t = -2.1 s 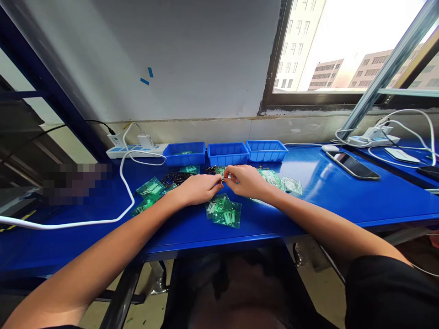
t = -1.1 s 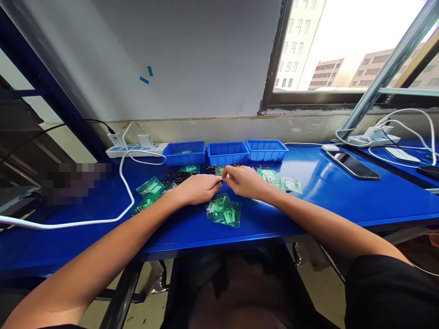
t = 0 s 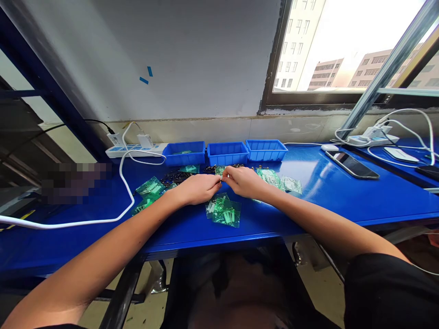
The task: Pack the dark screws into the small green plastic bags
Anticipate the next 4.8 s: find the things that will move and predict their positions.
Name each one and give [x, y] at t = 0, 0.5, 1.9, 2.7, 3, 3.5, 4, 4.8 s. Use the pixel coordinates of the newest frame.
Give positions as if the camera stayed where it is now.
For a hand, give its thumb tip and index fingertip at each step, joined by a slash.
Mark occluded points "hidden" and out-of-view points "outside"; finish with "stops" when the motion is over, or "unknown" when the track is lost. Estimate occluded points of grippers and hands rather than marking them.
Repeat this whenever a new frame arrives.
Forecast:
right hand: [225, 178]/[222, 178] [225, 180]/[221, 178] [222, 182]/[226, 187] [220, 181]/[225, 187] [220, 183]/[223, 188] [224, 184]/[220, 183] [226, 183]/[219, 180] [225, 176]/[224, 178]

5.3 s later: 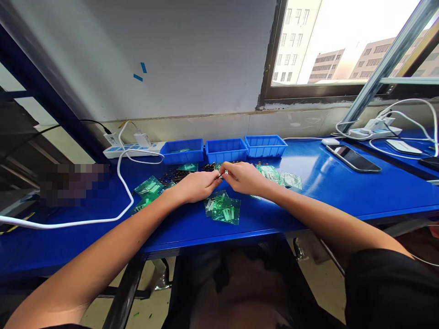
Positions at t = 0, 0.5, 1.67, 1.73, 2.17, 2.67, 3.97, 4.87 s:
dark screw: [222, 175] [221, 174] hidden hidden [348, 59] hidden [364, 47] [233, 163]
left hand: [222, 179]/[216, 185] [221, 178]/[217, 184] [326, 232]/[327, 212] [329, 243]/[331, 223] [316, 255]/[323, 229] [321, 241]/[316, 213] [323, 256]/[328, 235] [229, 172]/[233, 166]
right hand: [225, 175]/[221, 176] [222, 173]/[221, 173] outside [345, 8]/outside [337, 80]/[345, 79] [403, 84]/[396, 90] [353, 65]/[346, 73] [236, 162]/[234, 167]

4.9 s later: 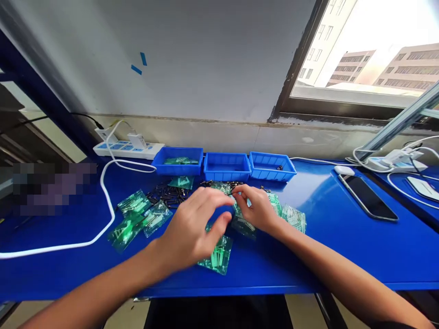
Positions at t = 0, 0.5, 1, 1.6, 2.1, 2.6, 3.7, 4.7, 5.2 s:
dark screw: [231, 194] [231, 198] [230, 201] [230, 204] [230, 205] [229, 207] [232, 203] [226, 205] [226, 206]
bunch of small green plastic bags: [217, 253] [217, 253] [217, 253] [217, 253] [217, 253] [199, 218] [182, 223] stops
right hand: [234, 195]/[231, 198] [236, 198]/[233, 202] [235, 196]/[233, 201] [233, 201]/[232, 207] [234, 202]/[231, 206] [233, 204]/[230, 207] [235, 204]/[232, 210] [230, 210]/[227, 207] [231, 214]/[226, 208]

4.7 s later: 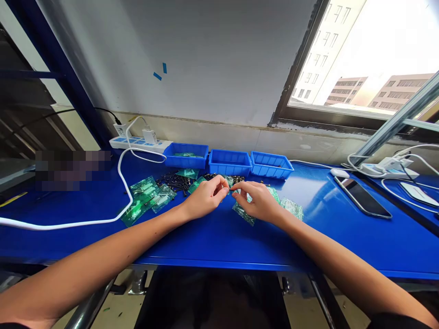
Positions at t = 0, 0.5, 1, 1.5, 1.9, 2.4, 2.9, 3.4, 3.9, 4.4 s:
right hand: [232, 194]/[230, 193] [233, 198]/[229, 193] [234, 194]/[234, 195] [233, 196]/[233, 197] [233, 193]/[234, 195] [233, 194]/[235, 198] [233, 192]/[237, 196] [233, 193]/[235, 195] [232, 193]/[234, 197] [231, 190]/[241, 201]

